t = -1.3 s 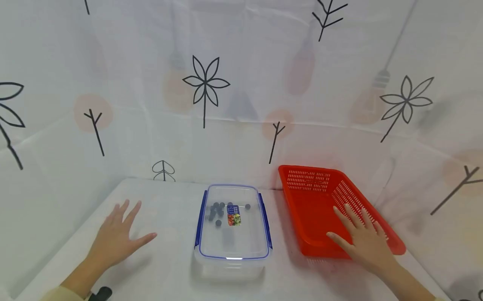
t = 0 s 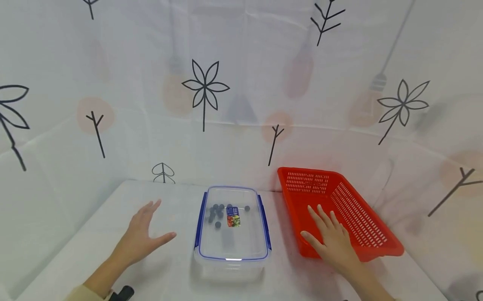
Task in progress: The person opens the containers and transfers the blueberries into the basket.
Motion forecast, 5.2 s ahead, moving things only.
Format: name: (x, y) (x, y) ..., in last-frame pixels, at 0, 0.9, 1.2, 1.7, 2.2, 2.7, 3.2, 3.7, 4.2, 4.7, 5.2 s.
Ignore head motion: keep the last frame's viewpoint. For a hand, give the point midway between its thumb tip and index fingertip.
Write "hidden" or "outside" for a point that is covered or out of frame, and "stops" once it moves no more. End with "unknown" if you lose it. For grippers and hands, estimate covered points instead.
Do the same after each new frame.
left hand: (174, 216) (189, 220) (195, 221) (203, 224) (205, 225) (206, 227) (205, 223) (206, 221) (205, 221) (200, 224) (197, 224)
right hand: (312, 220) (291, 223) (282, 223) (270, 226) stops

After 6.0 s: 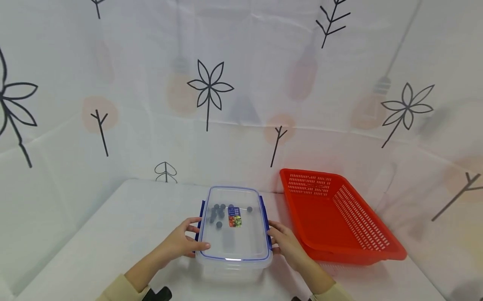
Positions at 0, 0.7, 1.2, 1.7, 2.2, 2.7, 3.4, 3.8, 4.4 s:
left hand: (212, 232) (213, 232) (212, 233) (212, 232) (211, 237) (212, 242) stops
right hand: (273, 227) (274, 226) (274, 226) (278, 224) (276, 228) (272, 236) (271, 244) (271, 242) (271, 239)

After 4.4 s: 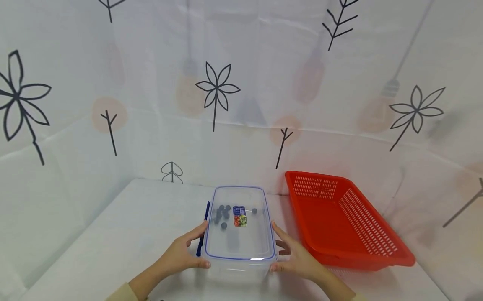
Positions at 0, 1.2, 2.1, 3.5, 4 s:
clear plastic lid with blue rim: (240, 221) (239, 209) (214, 195) (159, 198) (145, 209)
left hand: (216, 243) (214, 229) (185, 206) (123, 211) (109, 220)
right hand: (276, 241) (276, 228) (249, 215) (189, 223) (172, 234)

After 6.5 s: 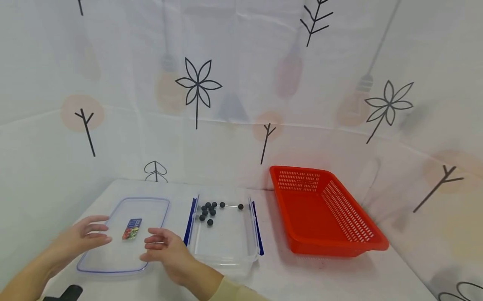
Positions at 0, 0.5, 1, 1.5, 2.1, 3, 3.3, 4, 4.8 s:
left hand: (113, 228) (138, 222) (160, 220) (181, 219) (195, 226) (199, 231) stops
right hand: (149, 245) (159, 244) (184, 239) (208, 233) (226, 220) (241, 196) (239, 190) (230, 188) (228, 201)

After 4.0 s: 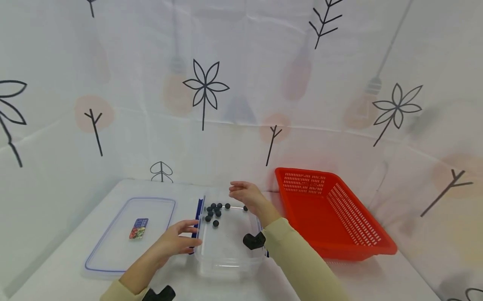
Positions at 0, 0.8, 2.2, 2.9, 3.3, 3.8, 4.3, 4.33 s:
blueberry: (227, 206) (227, 206) (223, 207) (217, 185) (227, 185) (256, 180) (282, 180) (284, 180)
right hand: (236, 189) (234, 202) (229, 210) (223, 189) (233, 189) (262, 184) (288, 183) (289, 183)

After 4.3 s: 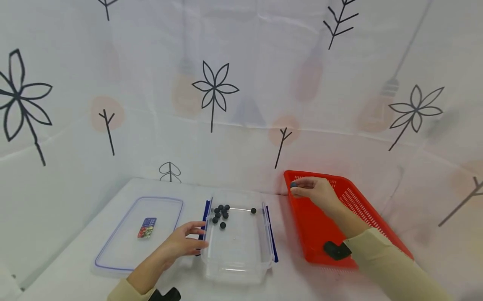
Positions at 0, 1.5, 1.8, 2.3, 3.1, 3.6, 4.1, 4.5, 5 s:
blueberry: (294, 186) (321, 202) (319, 206) (306, 232) stops
right hand: (299, 188) (331, 205) (331, 209) (328, 198) (293, 191) (269, 195) (248, 198) (234, 202) (225, 213)

